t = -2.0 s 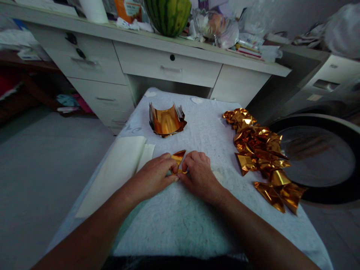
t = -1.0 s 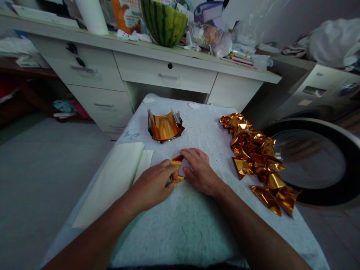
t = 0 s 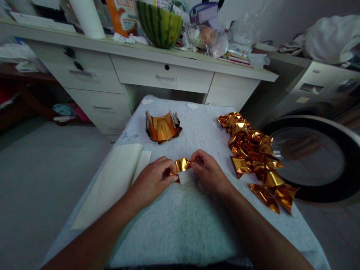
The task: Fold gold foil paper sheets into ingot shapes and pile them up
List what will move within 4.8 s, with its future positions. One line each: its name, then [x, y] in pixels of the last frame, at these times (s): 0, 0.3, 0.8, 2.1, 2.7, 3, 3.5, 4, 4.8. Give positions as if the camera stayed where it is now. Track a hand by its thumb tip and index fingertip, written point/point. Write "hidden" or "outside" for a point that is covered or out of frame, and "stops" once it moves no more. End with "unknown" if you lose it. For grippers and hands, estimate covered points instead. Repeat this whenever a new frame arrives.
left hand: [176, 176]/[175, 178] [169, 165]/[175, 167] [169, 168]/[175, 169] [179, 181]/[181, 178] [180, 184]/[181, 180] [183, 187]/[183, 179] [185, 185]/[186, 182] [185, 185]/[186, 183] [181, 177]/[182, 180]
right hand: [193, 165]/[192, 164] [194, 169]/[190, 169] [192, 171]/[186, 172] [193, 185]/[187, 176] [197, 182]/[189, 173] [194, 180]/[187, 177] [194, 182]/[188, 178] [193, 179]/[190, 182] [191, 175]/[187, 174]

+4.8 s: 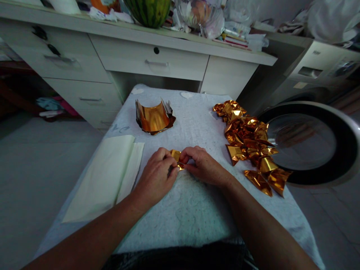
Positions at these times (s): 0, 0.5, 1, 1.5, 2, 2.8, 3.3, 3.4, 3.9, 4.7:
left hand: [176, 167]/[177, 170] [175, 167]/[176, 171] [174, 168]/[176, 171] [174, 169]/[177, 167] [175, 168]/[180, 164] stops
right hand: [185, 165]/[182, 164] [188, 168]/[181, 162] [189, 165]/[181, 163] [189, 166]/[180, 163] [184, 166]/[179, 162] [187, 162]/[181, 160] [184, 166]/[178, 156] [185, 165]/[178, 155] [181, 165]/[176, 153] [187, 169]/[182, 163]

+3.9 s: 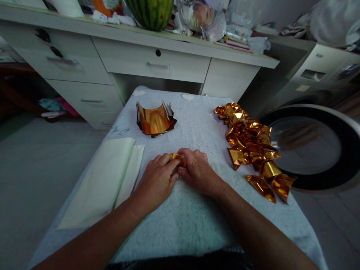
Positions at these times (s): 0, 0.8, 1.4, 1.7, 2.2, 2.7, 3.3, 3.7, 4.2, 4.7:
left hand: [177, 172]/[182, 165] [175, 173]/[183, 167] [176, 177]/[178, 173] [175, 177]/[179, 173] [176, 171]/[178, 175] [164, 168]/[168, 167] [169, 166]/[168, 170] [168, 165]/[165, 169] [168, 163]/[162, 168] [168, 162]/[162, 168]
right hand: [181, 169]/[177, 156] [188, 173]/[183, 167] [183, 172]/[181, 175] [183, 172]/[181, 175] [183, 171]/[182, 173] [189, 167]/[183, 170] [187, 165]/[183, 169] [186, 164]/[187, 167] [186, 161]/[188, 166] [186, 160]/[189, 166]

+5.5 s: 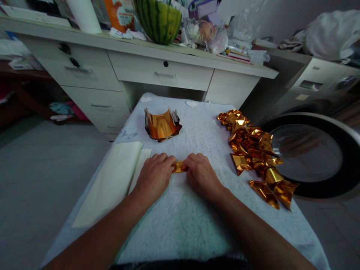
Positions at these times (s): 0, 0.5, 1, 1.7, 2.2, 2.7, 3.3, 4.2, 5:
left hand: [171, 166]/[172, 168] [168, 168]/[174, 169] [173, 169]/[175, 169] [165, 168]/[174, 168] [165, 168]/[174, 168] [177, 170]/[173, 168] [175, 170]/[174, 169] [177, 168]/[182, 163] [180, 167]/[181, 172]
right hand: [190, 168]/[184, 171] [180, 167]/[183, 168] [177, 170]/[182, 167] [190, 167]/[188, 164] [193, 165]/[190, 163] [190, 166]/[190, 162] [195, 167]/[188, 162] [191, 170]/[187, 166] [186, 168]/[185, 172]

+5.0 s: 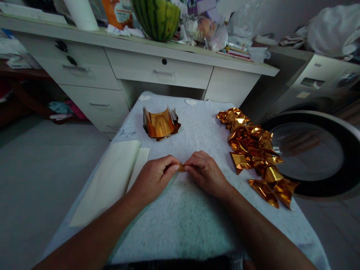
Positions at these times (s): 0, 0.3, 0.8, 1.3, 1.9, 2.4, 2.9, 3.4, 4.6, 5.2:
left hand: [178, 166]/[180, 171] [178, 168]/[180, 174] [173, 160]/[173, 167] [173, 160]/[174, 163] [173, 159]/[177, 162] [174, 161]/[175, 163] [173, 161]/[173, 159] [174, 160]/[173, 159] [178, 164]/[177, 160] [180, 172]/[183, 163]
right hand: [185, 167]/[184, 171] [183, 168]/[183, 173] [196, 157]/[196, 163] [194, 159]/[195, 160] [192, 158]/[193, 163] [193, 161]/[195, 163] [191, 164]/[190, 160] [192, 164]/[187, 160] [197, 169]/[191, 161] [201, 164]/[195, 157]

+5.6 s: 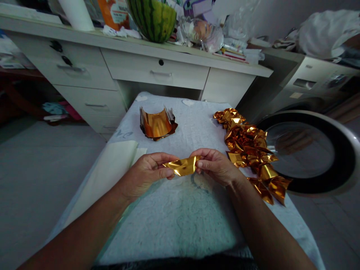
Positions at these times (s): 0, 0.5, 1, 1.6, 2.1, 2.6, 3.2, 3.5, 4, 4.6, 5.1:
left hand: [175, 172]/[178, 162] [174, 167]/[173, 164] [173, 166]/[170, 167] [174, 170]/[171, 170] [175, 171]/[172, 171] [174, 170]/[172, 169] [175, 171]/[172, 168] [175, 169]/[172, 168] [175, 165]/[171, 163] [176, 166]/[171, 164] [170, 168]/[173, 170]
right hand: [197, 164]/[191, 159] [196, 169]/[194, 163] [195, 174]/[191, 168] [196, 173]/[191, 167] [195, 175]/[190, 168] [197, 170]/[191, 166] [194, 172]/[195, 168] [194, 171]/[196, 167] [195, 166]/[195, 163] [192, 165]/[194, 164] [197, 157]/[192, 150]

